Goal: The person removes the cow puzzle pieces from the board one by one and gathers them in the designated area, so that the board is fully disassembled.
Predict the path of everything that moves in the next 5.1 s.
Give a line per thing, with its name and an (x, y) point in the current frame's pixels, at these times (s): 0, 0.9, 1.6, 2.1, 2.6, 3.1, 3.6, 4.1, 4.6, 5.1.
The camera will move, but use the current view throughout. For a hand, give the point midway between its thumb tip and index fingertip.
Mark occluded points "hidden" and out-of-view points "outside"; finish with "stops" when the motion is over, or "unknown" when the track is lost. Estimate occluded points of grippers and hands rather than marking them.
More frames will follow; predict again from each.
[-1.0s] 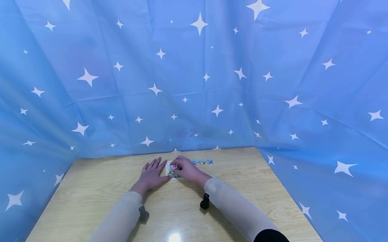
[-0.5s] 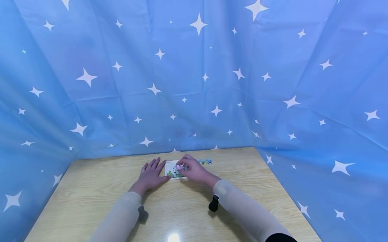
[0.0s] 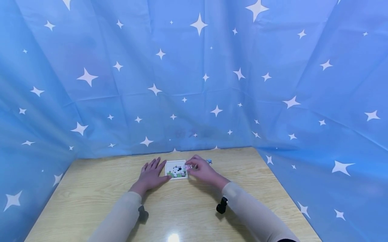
right hand: (191, 168) (198, 168) (198, 170) (199, 170) (199, 170) (199, 169) (195, 168) (182, 168) stops

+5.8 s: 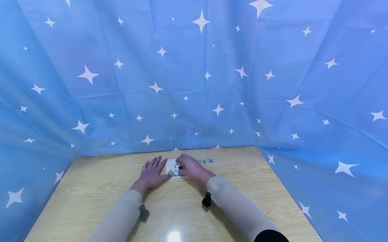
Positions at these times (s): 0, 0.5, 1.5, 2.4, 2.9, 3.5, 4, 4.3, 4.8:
white cow-body puzzle piece: (178, 167) (181, 166) (199, 167) (204, 168) (203, 168) (204, 168) (204, 169) (204, 169) hidden
right hand: (181, 166) (185, 165) (205, 165) (209, 167) (209, 168) (209, 168) (209, 168) (208, 167) (201, 166)

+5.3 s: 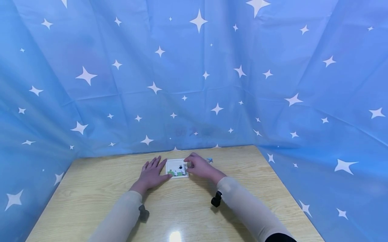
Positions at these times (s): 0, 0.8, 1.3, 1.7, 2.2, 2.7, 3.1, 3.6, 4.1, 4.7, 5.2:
black-spotted puzzle piece: (182, 167) (183, 167) (182, 167) (182, 167) (183, 166) (190, 166) (196, 165) (204, 164) (208, 165) (211, 167) (211, 167)
right hand: (189, 166) (185, 169) (185, 169) (185, 169) (187, 167) (195, 166) (201, 166) (209, 165) (214, 166) stops

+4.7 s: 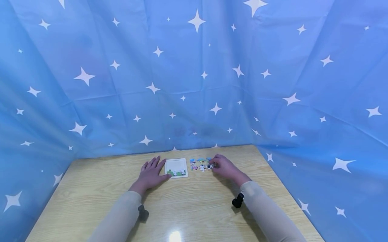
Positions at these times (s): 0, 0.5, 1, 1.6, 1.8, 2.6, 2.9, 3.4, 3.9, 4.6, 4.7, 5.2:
right hand: (215, 167) (215, 168) (215, 167) (215, 167) (215, 167) (189, 168) (177, 171) (174, 173) stops

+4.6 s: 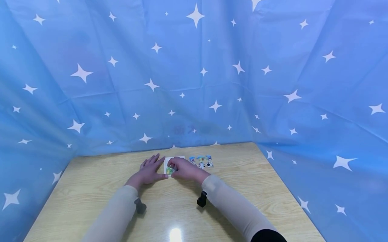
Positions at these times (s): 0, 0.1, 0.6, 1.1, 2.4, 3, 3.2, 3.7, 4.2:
green grass puzzle piece: (170, 171) (170, 171) (170, 171) (173, 170) (194, 171) stops
right hand: (174, 172) (174, 172) (174, 172) (177, 171) (199, 172) stops

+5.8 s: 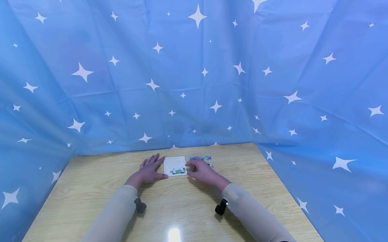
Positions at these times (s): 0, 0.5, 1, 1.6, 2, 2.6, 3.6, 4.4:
green and white cow-legs puzzle piece: (176, 171) (176, 171) (176, 172) (175, 171) (176, 171) (176, 170) (192, 173) (205, 170)
right hand: (191, 170) (179, 170) (178, 173) (178, 173) (178, 172) (178, 172) (195, 174) (206, 173)

